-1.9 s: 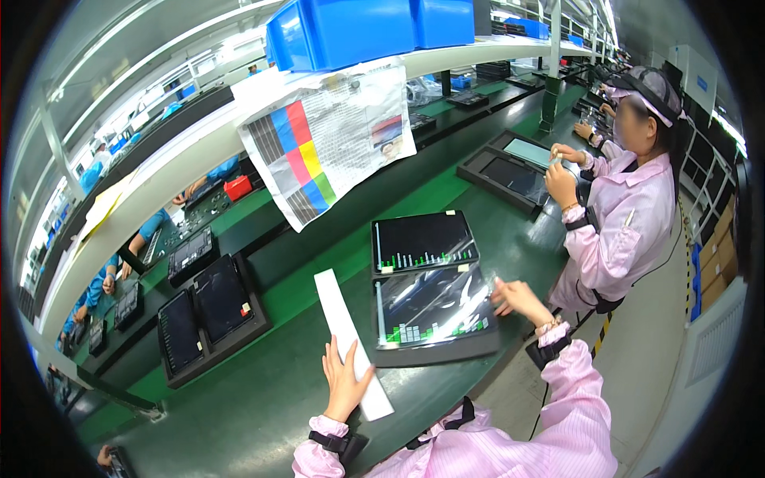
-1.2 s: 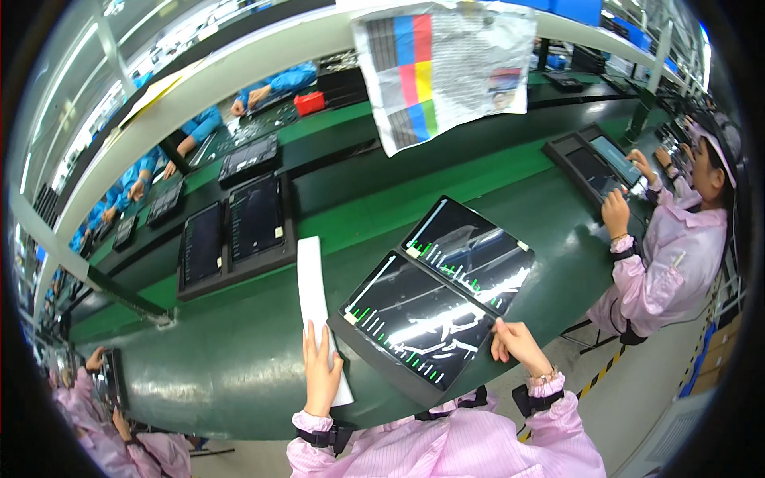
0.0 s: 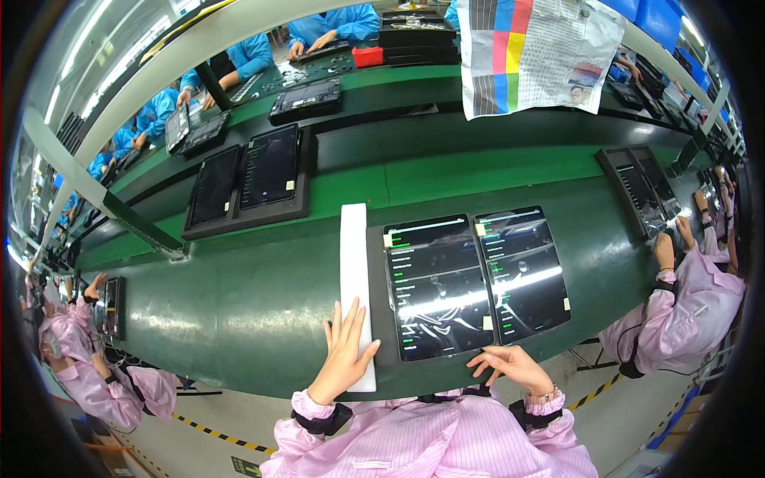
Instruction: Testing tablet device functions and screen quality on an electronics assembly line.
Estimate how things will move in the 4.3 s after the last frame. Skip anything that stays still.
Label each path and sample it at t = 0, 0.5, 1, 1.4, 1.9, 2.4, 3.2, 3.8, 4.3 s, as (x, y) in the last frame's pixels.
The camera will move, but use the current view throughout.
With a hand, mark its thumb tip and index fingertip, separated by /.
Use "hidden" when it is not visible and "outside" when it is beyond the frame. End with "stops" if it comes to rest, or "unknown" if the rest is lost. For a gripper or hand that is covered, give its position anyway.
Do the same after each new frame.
black tablet with screen film: (439, 288) (439, 288) (439, 288) (439, 288) (439, 288) (416, 296) (407, 279) (431, 289) (498, 171)
white foam strip: (355, 295) (371, 302) stops
left hand: (373, 349)/(367, 309) (390, 289)/(390, 262) (372, 321)/(371, 286) (351, 342)/(340, 310) (372, 347)/(366, 322) (359, 336)/(357, 312) (343, 299)/(363, 294) (346, 310)/(370, 304) (393, 216)/(420, 196)
right hand: (487, 358)/(474, 359) (488, 372)/(480, 361) (523, 302)/(524, 272) (519, 281)/(514, 249) (495, 328)/(492, 296) (467, 359)/(463, 332) (488, 310)/(493, 278) (537, 266)/(526, 251) (599, 187)/(562, 174)

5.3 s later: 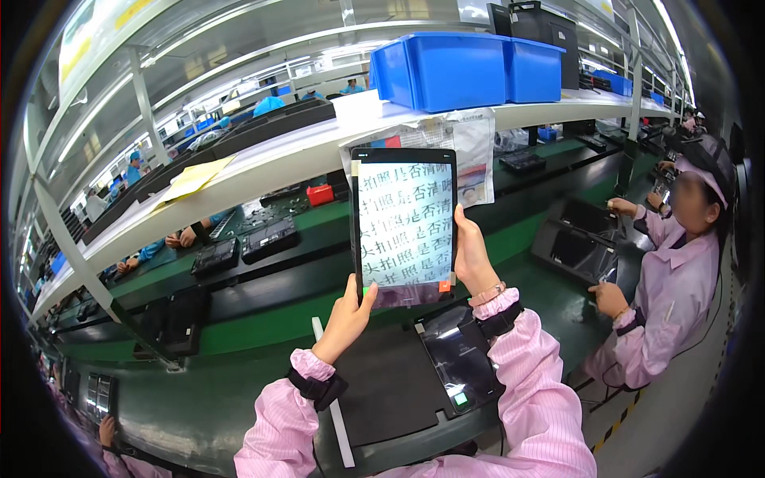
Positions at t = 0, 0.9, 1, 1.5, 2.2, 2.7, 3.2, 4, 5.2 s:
black tablet with screen film: (405, 227) (408, 235) (411, 231) (405, 230) (409, 235) (419, 298) (406, 317) (416, 306) (421, 284)
left hand: (375, 290)/(365, 287) (378, 299)/(366, 297) (380, 305)/(371, 303) (377, 306)/(369, 306) (380, 308)/(368, 308) (372, 342)/(372, 341) (350, 358)/(359, 353) (368, 374)/(371, 362) (388, 380)/(390, 371)
right hand: (460, 207)/(436, 211) (469, 213)/(444, 218) (468, 210)/(444, 214) (462, 208)/(438, 212) (470, 213)/(445, 217) (491, 277)/(464, 275) (478, 298)/(454, 297) (494, 293)/(473, 300) unknown

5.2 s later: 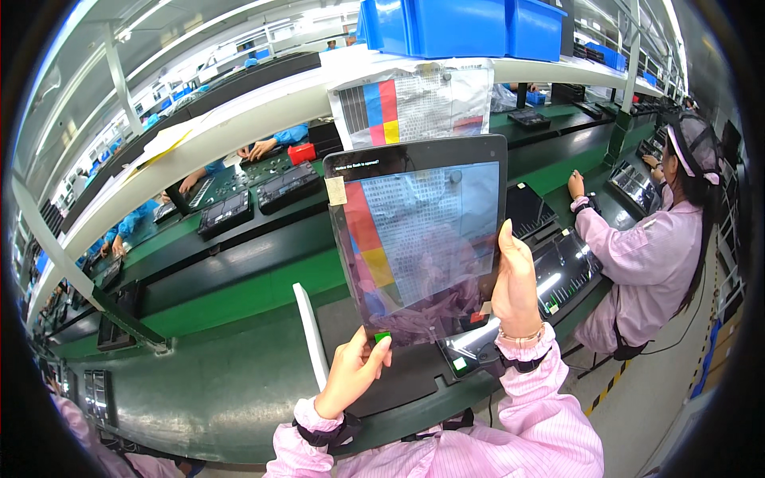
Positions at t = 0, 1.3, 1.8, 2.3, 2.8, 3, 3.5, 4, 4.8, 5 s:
black tablet with screen film: (420, 239) (384, 313) (372, 340) (368, 356) stops
white foam strip: (316, 356) (316, 356) (316, 356) (311, 370) (389, 351) (403, 344) stops
left hand: (388, 346)/(390, 335) (337, 311)/(349, 311) (329, 349)/(335, 349) (334, 405)/(309, 384) (415, 395)/(407, 364) (434, 376)/(425, 352) (342, 413)/(323, 399) (358, 439)/(349, 429) (376, 426)/(338, 404) (376, 425)/(338, 405)

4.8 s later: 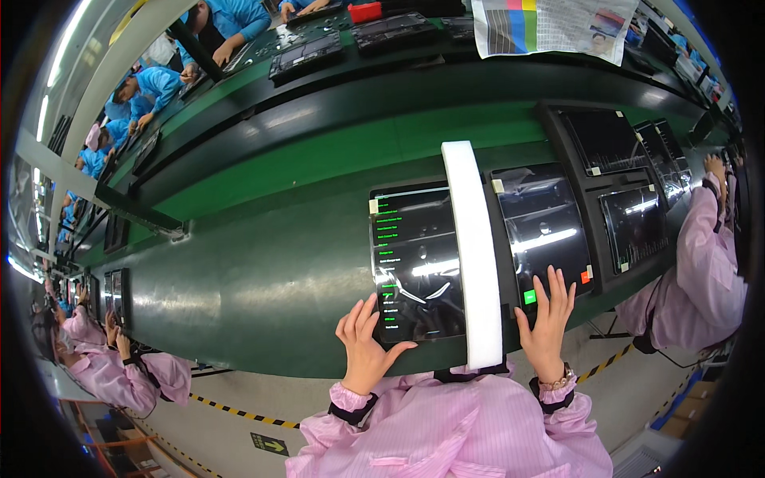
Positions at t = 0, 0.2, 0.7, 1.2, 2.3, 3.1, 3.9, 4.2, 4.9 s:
black tablet with screen film: (544, 235) (544, 235) (544, 235) (533, 239) (473, 247) (481, 246) (532, 91) (543, 52) (537, 52)
left hand: (415, 346)/(378, 315) (415, 344)/(378, 316) (414, 345)/(378, 319) (405, 347)/(355, 299) (337, 325)/(314, 297) (389, 311)/(405, 273) (432, 183)/(431, 121) (500, 121)/(459, 48) (506, 154)/(464, 51)
right hand: (524, 314)/(540, 281) (533, 314)/(545, 282) (566, 294)/(588, 262) (586, 230)/(578, 227) (522, 257)/(520, 230) (582, 247)/(591, 199) (633, 98)/(592, 73) (620, 55)/(585, 35) (609, 50)/(575, 33)

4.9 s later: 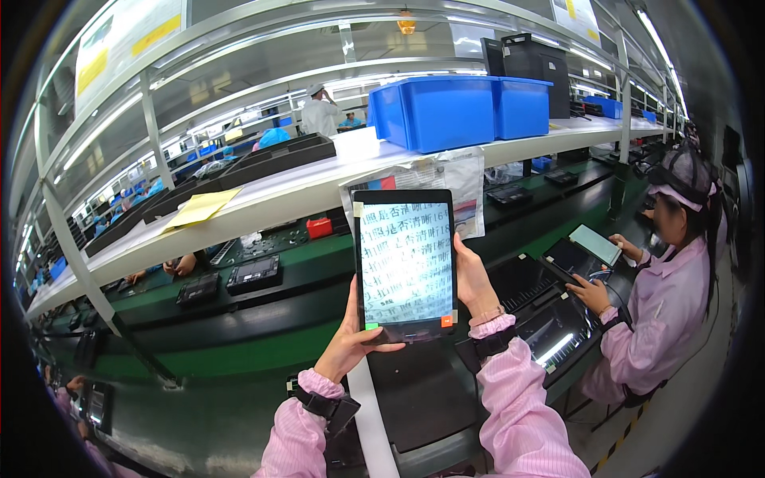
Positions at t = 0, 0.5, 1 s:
black tablet with screen film: (405, 265) (407, 270) (417, 338)
left hand: (384, 335)/(359, 281) (384, 341)/(359, 286) (384, 367)/(382, 343)
right hand: (458, 237)/(434, 237) (460, 241)/(438, 240) (477, 306)/(452, 306)

